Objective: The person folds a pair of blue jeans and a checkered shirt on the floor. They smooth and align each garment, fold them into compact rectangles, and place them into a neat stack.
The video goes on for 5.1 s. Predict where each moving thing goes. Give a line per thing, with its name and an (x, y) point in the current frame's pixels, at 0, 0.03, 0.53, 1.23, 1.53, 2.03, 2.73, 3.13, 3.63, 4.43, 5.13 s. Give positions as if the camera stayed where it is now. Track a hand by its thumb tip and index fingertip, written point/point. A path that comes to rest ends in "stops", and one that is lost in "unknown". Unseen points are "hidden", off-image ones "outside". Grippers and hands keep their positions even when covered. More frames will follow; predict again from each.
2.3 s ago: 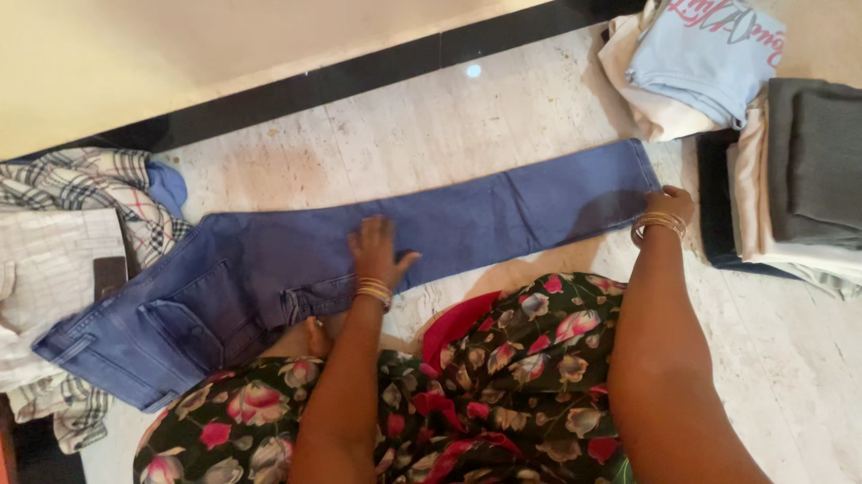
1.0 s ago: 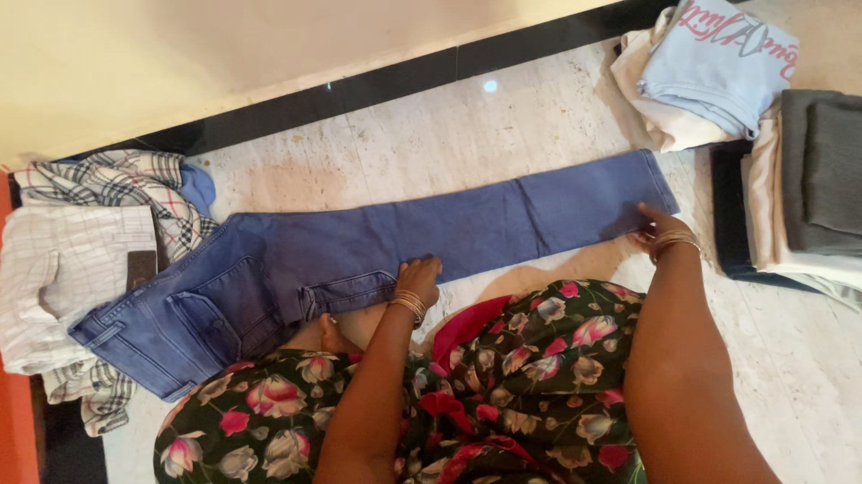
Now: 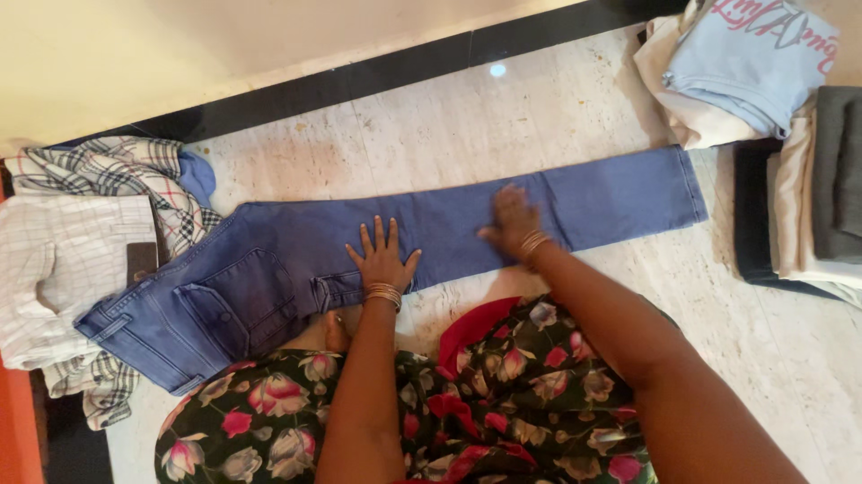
blue jeans: (377, 242) (377, 242) (377, 242) (379, 240) (375, 242) (327, 253) (324, 253) (317, 254) (319, 253) (311, 314) (291, 414)
left hand: (418, 252)/(390, 220) (418, 253)/(390, 220) (418, 255)/(391, 221) (420, 251)/(393, 218) (421, 252)/(393, 218) (425, 228)/(440, 231) (474, 251)/(476, 241) (471, 247)/(476, 236) (457, 231)/(463, 226) (516, 288)/(500, 195) (477, 389)/(468, 382)
right hand: (485, 229)/(505, 189) (495, 222)/(518, 182) (556, 199)/(581, 186) (679, 206)/(716, 222) (684, 183)/(688, 187) (479, 284)/(462, 249) (488, 240)/(485, 222) (474, 253)/(462, 237) (457, 297)/(453, 246) (592, 291)/(578, 281) (474, 456)/(495, 403)

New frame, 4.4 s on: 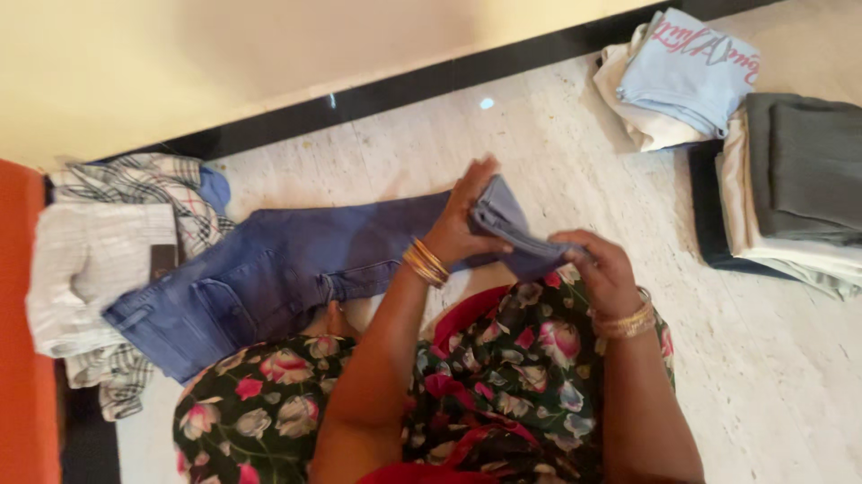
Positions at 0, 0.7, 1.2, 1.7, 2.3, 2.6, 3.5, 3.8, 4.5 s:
blue jeans: (343, 251) (330, 312) (296, 382) (373, 337) (403, 252) (380, 239) (403, 230) stops
left hand: (507, 250)/(491, 172) (477, 343)/(469, 335) (470, 383)/(471, 352) (369, 281)/(360, 265) (348, 229)/(345, 217) (374, 212)/(366, 194) (440, 274)/(438, 247) (432, 264)/(429, 258) (426, 258)/(434, 247)
right hand: (571, 255)/(559, 247) (475, 375)/(490, 315) (562, 473)/(570, 453) (743, 427)/(809, 423) (756, 210)/(772, 206) (661, 172)/(685, 154) (661, 193)/(684, 194) (660, 192)/(669, 193) (649, 187)/(660, 182)

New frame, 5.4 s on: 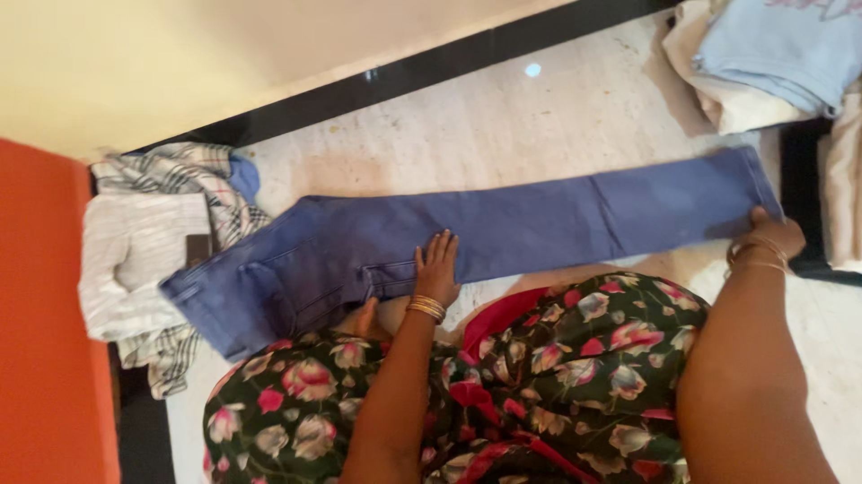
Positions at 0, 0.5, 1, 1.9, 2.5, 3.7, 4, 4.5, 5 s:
blue jeans: (428, 239) (438, 237) (437, 237) (434, 234) (434, 234) (420, 223) (425, 229) (416, 238) (405, 236)
left hand: (459, 284)/(454, 235) (461, 300)/(436, 238) (447, 261)/(421, 237) (490, 252)/(463, 211) (448, 245)/(435, 221) (217, 292)/(182, 298) (223, 311)/(218, 313) (159, 296)/(144, 307) (416, 211)/(396, 191)
right hand: (753, 198)/(761, 210) (741, 210)/(754, 210) (746, 217)/(797, 216) (683, 171)/(725, 140) (505, 222)/(518, 178) (448, 283)/(460, 228) (451, 293)/(462, 235) (443, 304)/(445, 247) (430, 301)/(439, 248)

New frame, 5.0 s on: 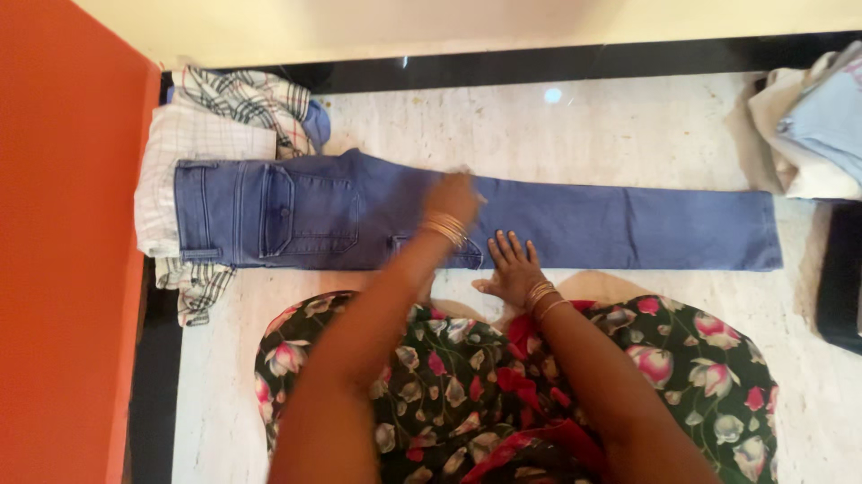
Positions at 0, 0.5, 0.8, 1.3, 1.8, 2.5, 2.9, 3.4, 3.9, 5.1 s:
blue jeans: (465, 222) (465, 222) (465, 222) (465, 222) (465, 217) (489, 220) (427, 218) (402, 225) (406, 224) (451, 211)
left hand: (480, 199)/(465, 175) (473, 218)/(452, 190) (475, 221)/(454, 189) (475, 223)/(456, 191) (475, 223)/(456, 193) (509, 224)/(513, 227) (489, 207)/(513, 216) (518, 232)/(495, 203) (543, 247)/(534, 213) (532, 271)/(489, 230)
right hand: (475, 288)/(492, 239) (479, 281)/(493, 239) (491, 244)/(502, 210) (693, 206)/(738, 206) (782, 248)/(782, 261) (815, 218)/(828, 222) (630, 216)/(629, 207) (632, 213)/(646, 191) (620, 206)/(646, 190) (653, 211)/(674, 218)

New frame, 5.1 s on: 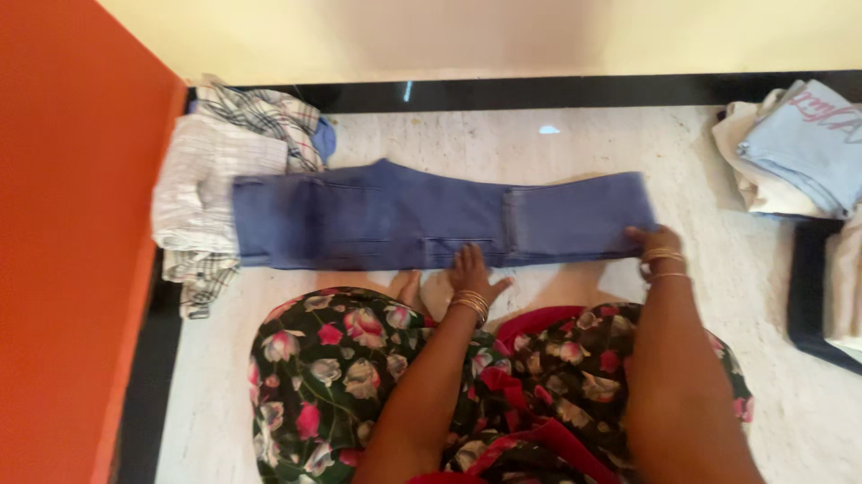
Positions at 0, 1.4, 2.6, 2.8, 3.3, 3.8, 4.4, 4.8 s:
blue jeans: (438, 222) (454, 223) (458, 218) (453, 222) (469, 223) (474, 222) (480, 216) (480, 216)
left hand: (512, 281)/(473, 243) (509, 243)/(497, 234) (480, 210)/(471, 198) (462, 239)/(447, 229) (495, 246)/(479, 226) (496, 240)/(497, 226) (528, 253)/(511, 222) (522, 259)/(504, 229)
right hand: (621, 227)/(641, 235) (613, 217)/(628, 194) (568, 250)/(584, 219) (570, 259)/(575, 219) (606, 255)/(605, 232) (622, 240)/(633, 218) (550, 216)/(582, 199) (577, 216)/(610, 205)

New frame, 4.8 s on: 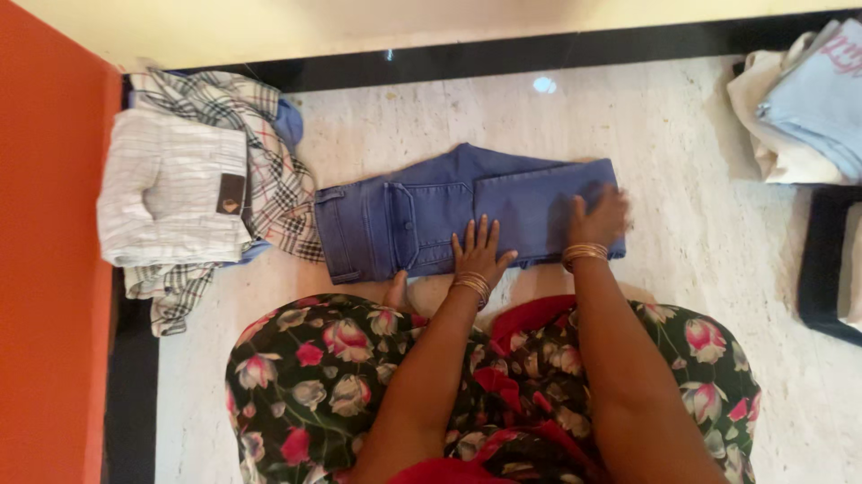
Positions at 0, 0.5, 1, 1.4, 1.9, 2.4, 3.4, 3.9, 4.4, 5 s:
blue jeans: (469, 212) (452, 213) (487, 212) (588, 200) (510, 192) (505, 195) (509, 201) (496, 217) (497, 235) (485, 220)
left hand: (514, 252)/(494, 219) (472, 261)/(431, 239) (500, 274)/(474, 241) (441, 220)/(444, 215) (429, 218)/(448, 221) (432, 219)/(450, 220) (470, 222)/(456, 229) (475, 232)/(466, 210) (505, 301)/(510, 265) (499, 260)/(469, 222)
right hand: (573, 201)/(608, 186) (589, 215)/(590, 238) (607, 206)/(620, 206) (685, 197)/(743, 199) (477, 242)/(471, 218) (486, 252)/(475, 233) (531, 197)/(556, 169) (543, 212)/(560, 195) (630, 214)/(640, 203) (497, 242)/(512, 206)

